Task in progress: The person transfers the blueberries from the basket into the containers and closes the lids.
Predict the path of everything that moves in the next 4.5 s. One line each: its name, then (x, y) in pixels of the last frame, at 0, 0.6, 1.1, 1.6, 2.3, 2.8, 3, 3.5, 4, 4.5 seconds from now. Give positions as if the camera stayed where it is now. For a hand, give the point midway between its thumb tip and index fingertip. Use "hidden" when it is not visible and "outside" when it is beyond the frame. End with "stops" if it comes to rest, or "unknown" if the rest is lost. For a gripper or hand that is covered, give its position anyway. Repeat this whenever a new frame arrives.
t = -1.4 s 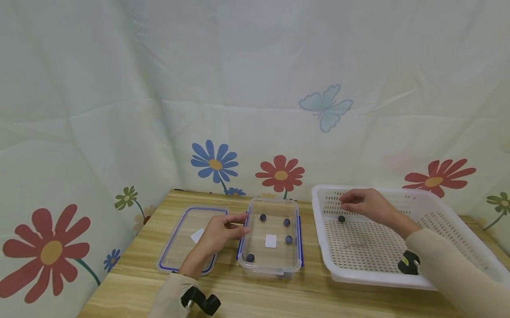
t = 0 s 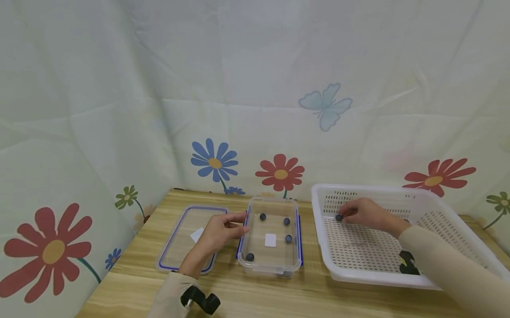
blueberry: (339, 217) (337, 222) (333, 214) (328, 203) (316, 199) (305, 202) (303, 204) (296, 208) (293, 211) (288, 239)
right hand: (332, 217) (330, 222) (325, 214) (323, 204) (311, 200) (301, 202) (299, 204) (292, 207) (288, 210) (288, 212)

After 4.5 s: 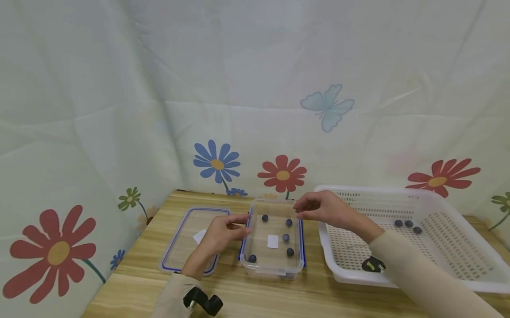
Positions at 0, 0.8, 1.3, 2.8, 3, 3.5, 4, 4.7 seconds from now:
blueberry: (398, 223) (398, 223) (398, 223) (398, 223) (398, 223) (398, 223) (400, 223) (390, 217)
right hand: (290, 212) (305, 197) (329, 189) (381, 202) (385, 206) (392, 215) (391, 221) (380, 217)

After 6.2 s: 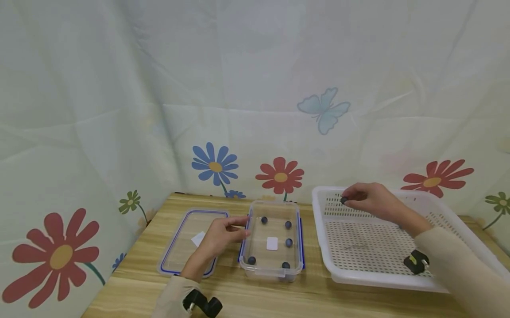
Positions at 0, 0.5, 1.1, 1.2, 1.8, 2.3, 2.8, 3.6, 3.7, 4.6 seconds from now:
blueberry: (343, 200) (332, 199) (318, 200) (316, 201) (303, 205) (294, 212) (292, 215) (253, 251) stops
right hand: (336, 200) (325, 200) (312, 201) (311, 201) (298, 206) (289, 212) (286, 215) (290, 211) (293, 209) (328, 199)

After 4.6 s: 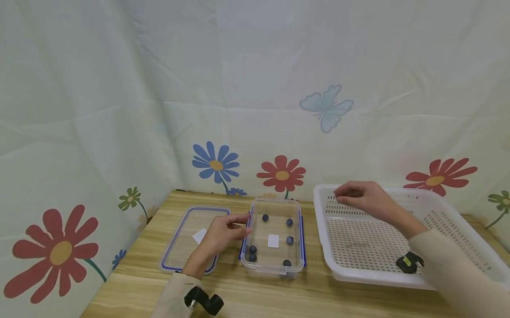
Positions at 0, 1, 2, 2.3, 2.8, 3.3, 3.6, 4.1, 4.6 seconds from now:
blueberry: (404, 224) (404, 224) (404, 224) (404, 224) (402, 222) (399, 220) (389, 212) (368, 204) (349, 199)
right hand: (329, 197) (365, 200) (392, 210) (393, 214) unknown

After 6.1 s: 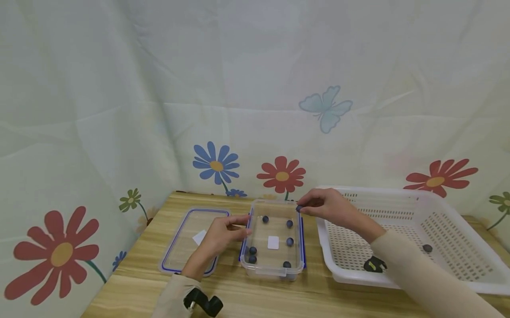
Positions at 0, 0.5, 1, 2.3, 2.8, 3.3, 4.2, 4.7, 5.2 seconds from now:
blueberry: (300, 209) (297, 210) (292, 226) stops
right hand: (294, 208) (291, 209) (291, 211) (305, 198) (329, 185) (363, 182) (416, 203) (420, 219) (418, 227)

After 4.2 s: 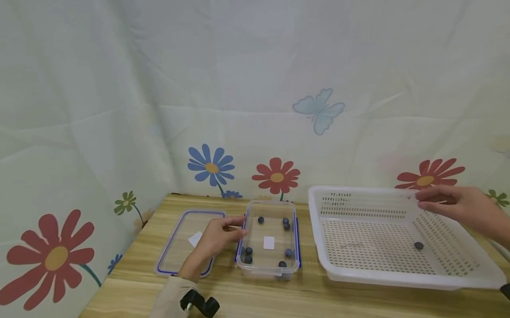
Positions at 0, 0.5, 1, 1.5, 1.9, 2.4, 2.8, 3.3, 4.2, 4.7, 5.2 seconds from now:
blueberry: (418, 246) (418, 246) (418, 246) (418, 246) (415, 245) (409, 238) (394, 224) (370, 217) (321, 214) (302, 219) (286, 228)
right hand: (407, 202) (411, 217) (410, 225) (406, 237) (402, 244) (397, 237) (384, 225) (359, 218) (314, 214) (295, 219) (279, 226)

